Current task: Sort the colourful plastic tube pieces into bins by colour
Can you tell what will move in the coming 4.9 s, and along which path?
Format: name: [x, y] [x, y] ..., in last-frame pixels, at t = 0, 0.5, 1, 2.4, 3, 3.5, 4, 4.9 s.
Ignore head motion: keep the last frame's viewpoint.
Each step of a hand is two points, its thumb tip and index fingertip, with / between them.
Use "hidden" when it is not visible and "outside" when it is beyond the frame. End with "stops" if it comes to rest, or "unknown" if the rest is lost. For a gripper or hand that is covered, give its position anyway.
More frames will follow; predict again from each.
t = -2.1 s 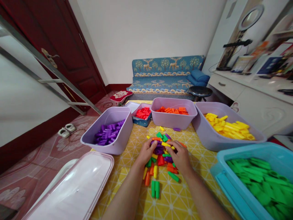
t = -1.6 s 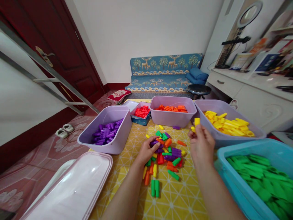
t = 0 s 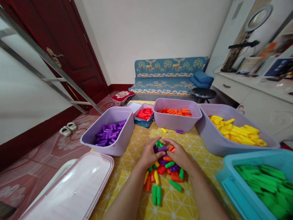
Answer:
yellow tube piece: hidden [167, 148] [172, 144] hidden hidden hidden hidden hidden
purple tube piece: hidden [158, 143] [159, 142] [158, 133] stops
pair of orange tube pieces: hidden hidden hidden [179, 153] [179, 153] [177, 148] [170, 146] hidden
pile of mixed-colour tube pieces: [164, 160] [166, 167] stops
left hand: [164, 153]/[162, 138] [162, 146]/[163, 144] [162, 145]/[162, 142] [159, 146]/[162, 143] [159, 146]/[162, 143] [159, 146]/[162, 143] [161, 147]/[163, 143] [157, 146]/[161, 144]
right hand: [169, 151]/[163, 139] [164, 153]/[163, 150] [169, 146]/[168, 140] [176, 141]/[174, 137] [250, 140]/[236, 126] [179, 152]/[176, 149] [170, 152]/[171, 153] [166, 136]/[161, 131]

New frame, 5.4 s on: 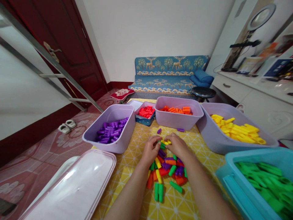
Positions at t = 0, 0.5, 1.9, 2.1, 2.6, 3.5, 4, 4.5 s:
bunch of purple tube pieces: hidden hidden hidden hidden hidden hidden [163, 145] [166, 150]
pile of mixed-colour tube pieces: [167, 165] [167, 165] [164, 153] [165, 152] [165, 156] [174, 156] [168, 159] [168, 160]
left hand: [160, 142]/[163, 138] [164, 143]/[165, 140] [160, 147]/[164, 139] [161, 149]/[164, 140] [165, 144]/[168, 144] [172, 158]/[174, 146] [169, 149]/[168, 147] [172, 165]/[171, 147]
right hand: [167, 145]/[164, 141] [174, 143]/[173, 141] [167, 155]/[166, 141] [170, 155]/[168, 139] [169, 148]/[168, 141] [240, 145]/[233, 130] [175, 146]/[170, 142] [175, 145]/[171, 146]

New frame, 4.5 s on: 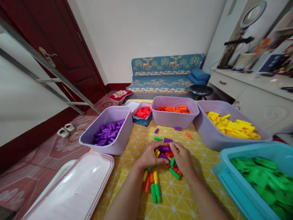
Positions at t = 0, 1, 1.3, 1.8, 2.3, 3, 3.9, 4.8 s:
bunch of purple tube pieces: [163, 150] [164, 151] [159, 143] [117, 121] hidden hidden hidden hidden
pile of mixed-colour tube pieces: [165, 159] [164, 160] [163, 160] [163, 160] [163, 160] [168, 158] [165, 169] [165, 169]
left hand: [169, 164]/[168, 146] [171, 159]/[169, 149] [163, 146]/[162, 139] [124, 125]/[116, 113] [148, 205]/[155, 160] [168, 160]/[163, 141] [165, 146]/[162, 144] [165, 145]/[167, 144]
right hand: [172, 144]/[168, 145] [172, 145]/[168, 146] [172, 145]/[168, 146] [171, 146]/[168, 147] [173, 145]/[170, 143] [176, 145]/[177, 148] [165, 149]/[163, 143] [166, 148]/[167, 142]

